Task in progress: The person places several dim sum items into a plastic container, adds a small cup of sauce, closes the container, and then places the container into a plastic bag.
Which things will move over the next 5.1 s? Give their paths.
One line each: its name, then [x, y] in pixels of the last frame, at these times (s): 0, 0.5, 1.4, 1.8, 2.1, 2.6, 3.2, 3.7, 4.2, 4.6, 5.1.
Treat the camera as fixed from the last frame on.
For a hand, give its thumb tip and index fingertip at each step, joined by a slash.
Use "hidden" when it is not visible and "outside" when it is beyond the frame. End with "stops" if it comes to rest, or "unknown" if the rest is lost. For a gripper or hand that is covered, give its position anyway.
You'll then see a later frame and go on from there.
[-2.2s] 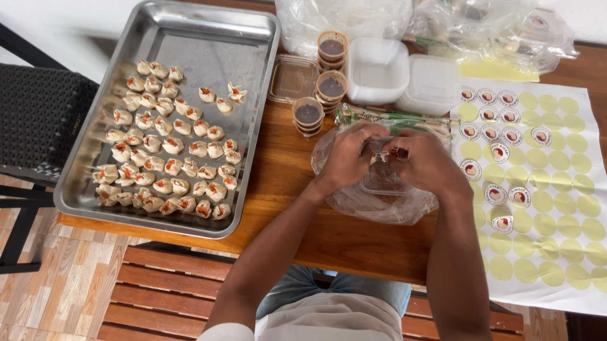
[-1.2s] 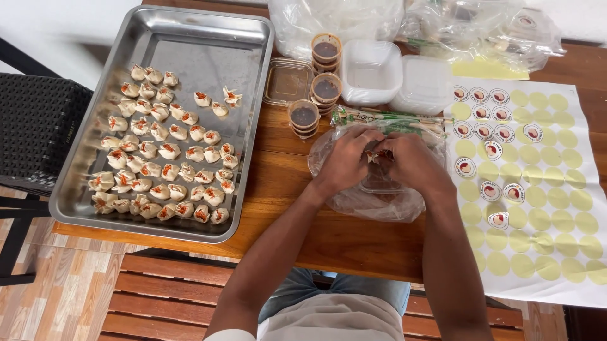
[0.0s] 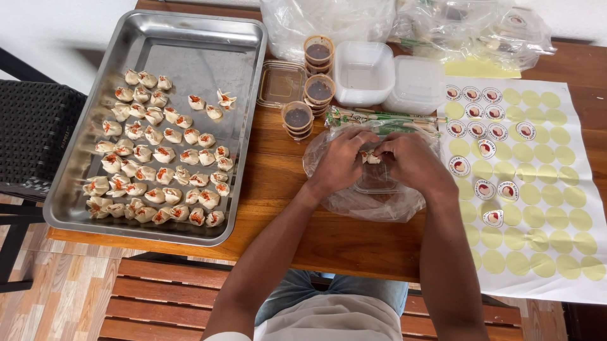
small cup of dark sauce: [297, 117] [297, 117] [302, 117] [300, 117] [294, 108] [367, 142] [379, 144] [388, 145] [391, 145] [385, 151] [385, 153]
left hand: [359, 148]/[381, 135] [353, 137]/[370, 127] [323, 123]/[297, 92] [316, 122]/[288, 95] [312, 110]/[281, 88] [383, 156]/[373, 118] [383, 162]/[373, 118] [391, 169]/[381, 129] [376, 139]/[378, 132] [374, 142]/[373, 138] [366, 133]/[371, 129]
right hand: [379, 159]/[371, 154] [376, 156]/[368, 152] [379, 150]/[375, 144] [378, 149]/[375, 144] [378, 148]/[373, 142] [380, 131]/[381, 124] [388, 133]/[388, 128] [392, 128]/[385, 126] [394, 128]/[381, 117] stops

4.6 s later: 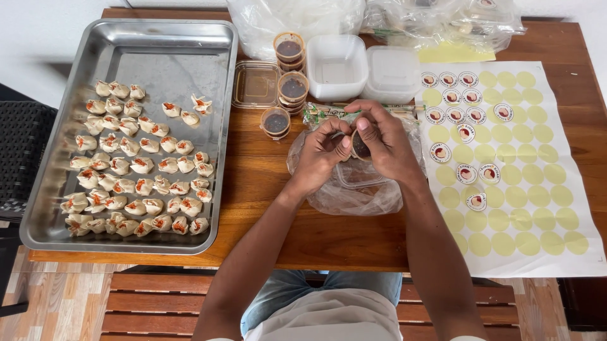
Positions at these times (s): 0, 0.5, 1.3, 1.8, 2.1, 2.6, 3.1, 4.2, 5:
small cup of dark sauce: [361, 144] [360, 146] [369, 145] [371, 144] [374, 142] [382, 132] [383, 127] [359, 166] [349, 170]
left hand: [350, 136]/[350, 132] [341, 127]/[346, 123] [351, 139]/[355, 128] [351, 140]/[353, 137] [348, 138]/[350, 136] [265, 95]/[264, 104] [239, 104]/[236, 93] [345, 138]/[345, 129] [350, 148]/[352, 133]
right hand: [366, 120]/[353, 108] [364, 123]/[350, 111] [365, 125]/[354, 113] [367, 124]/[356, 112] [370, 121]/[358, 109] [381, 108]/[373, 101] [387, 102]/[383, 96] [353, 154]/[346, 151] [358, 144]/[354, 146]

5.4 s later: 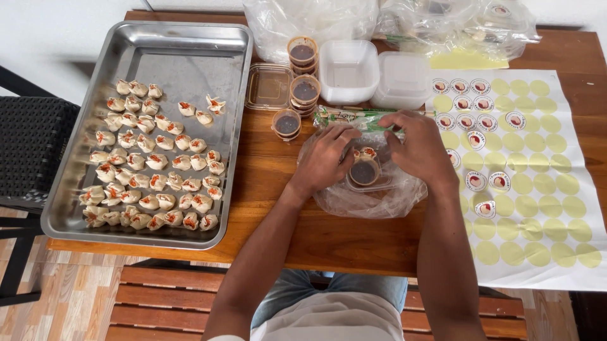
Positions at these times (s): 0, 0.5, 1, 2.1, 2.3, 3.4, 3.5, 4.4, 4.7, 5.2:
clear square plastic lid: [403, 76] [403, 76] [403, 76] [399, 75] [399, 75] [411, 67] [424, 59] [371, 137] [373, 141] [378, 153]
left hand: [352, 146]/[364, 131] [345, 148]/[359, 132] [360, 146]/[358, 131] [358, 146]/[357, 133] [358, 147]/[356, 133] [349, 144]/[358, 133] [346, 142]/[357, 133] [346, 127]/[343, 115] [352, 131]/[345, 115] [352, 129]/[340, 129]
right hand: [387, 132]/[379, 125] [392, 143]/[377, 134] [387, 119]/[388, 111] [369, 94]/[415, 69] [370, 96]/[416, 69] [385, 85]/[435, 58] [394, 84]/[449, 49] [368, 188]/[372, 114] [370, 186]/[372, 117] [377, 196]/[373, 128]

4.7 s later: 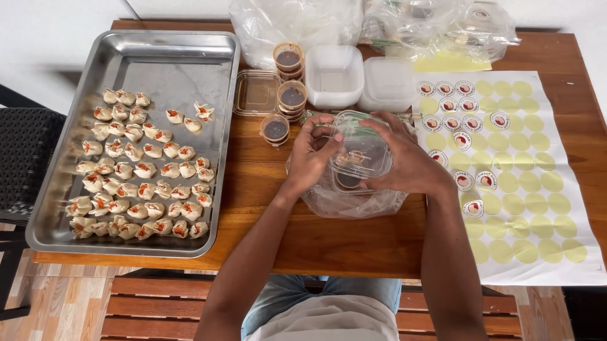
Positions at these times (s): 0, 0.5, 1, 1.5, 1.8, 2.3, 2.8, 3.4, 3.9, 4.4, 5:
clear square plastic lid: [360, 145] [366, 156] [364, 162] [360, 163] [359, 165] [360, 165] [360, 165] [357, 161] [356, 161] [360, 162] [362, 164]
left hand: [340, 136]/[333, 120] [340, 133]/[329, 134] [333, 136]/[335, 137] [329, 138]/[331, 135] [325, 137]/[331, 136] [326, 139]/[334, 136] [327, 139]/[334, 135] [324, 133]/[330, 131] [356, 155]/[343, 126] [358, 202]/[349, 130] [375, 202]/[350, 135]
right hand: [359, 189]/[359, 122] [366, 199]/[360, 132] [369, 204]/[356, 138] [363, 205]/[351, 137] [363, 207]/[350, 139] [365, 207]/[350, 139] [362, 205]/[351, 139] [360, 201]/[351, 134] [360, 202]/[356, 135] [364, 200]/[357, 134] [368, 197]/[355, 130]

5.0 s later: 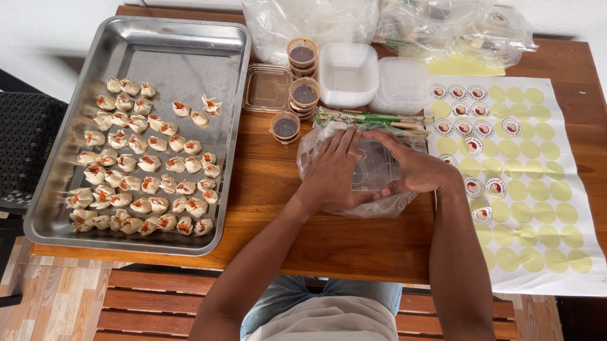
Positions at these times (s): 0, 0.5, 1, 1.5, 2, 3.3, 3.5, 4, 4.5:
round logo sticker: [473, 146] [473, 146] [473, 146] [473, 146] [473, 146] [473, 146] [473, 146] [469, 148] [405, 147]
left hand: [382, 204]/[359, 135] [385, 203]/[361, 134] [385, 198]/[366, 137] [382, 198]/[371, 138] [380, 197]/[371, 143] [382, 200]/[377, 139] [382, 198]/[376, 141] [382, 197]/[374, 140] [384, 195]/[371, 133]
right hand: [375, 199]/[364, 130] [377, 190]/[365, 132] [382, 159]/[369, 136] [381, 155]/[375, 139] [362, 136]/[358, 106] [463, 110]/[455, 100] [497, 120]/[493, 118] [468, 147]/[471, 145] [409, 145]/[409, 134]

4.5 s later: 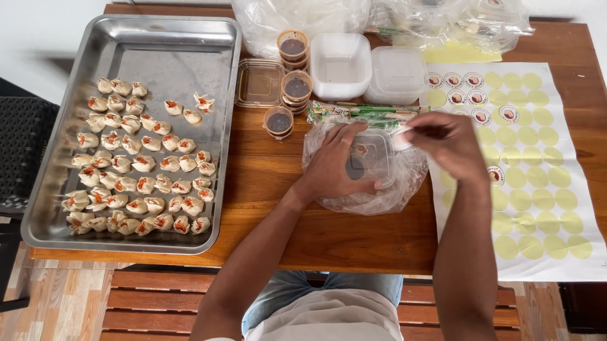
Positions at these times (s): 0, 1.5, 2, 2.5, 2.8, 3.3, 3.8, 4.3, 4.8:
round logo sticker: [401, 138] [365, 156] stops
left hand: [382, 188]/[368, 125] [372, 183]/[366, 137] [365, 169]/[367, 137] [363, 168]/[368, 136] [362, 170]/[368, 136] [362, 165]/[367, 135] [356, 156]/[366, 136] [357, 156]/[367, 143] [358, 157]/[367, 146]
right hand: [407, 137]/[406, 125] [365, 148]/[368, 144] [366, 150]/[368, 144] [366, 150]/[368, 146] [366, 152]/[367, 147] [368, 152]/[368, 147] [366, 150]/[370, 142] [373, 152]/[371, 137] [366, 171]/[366, 138]

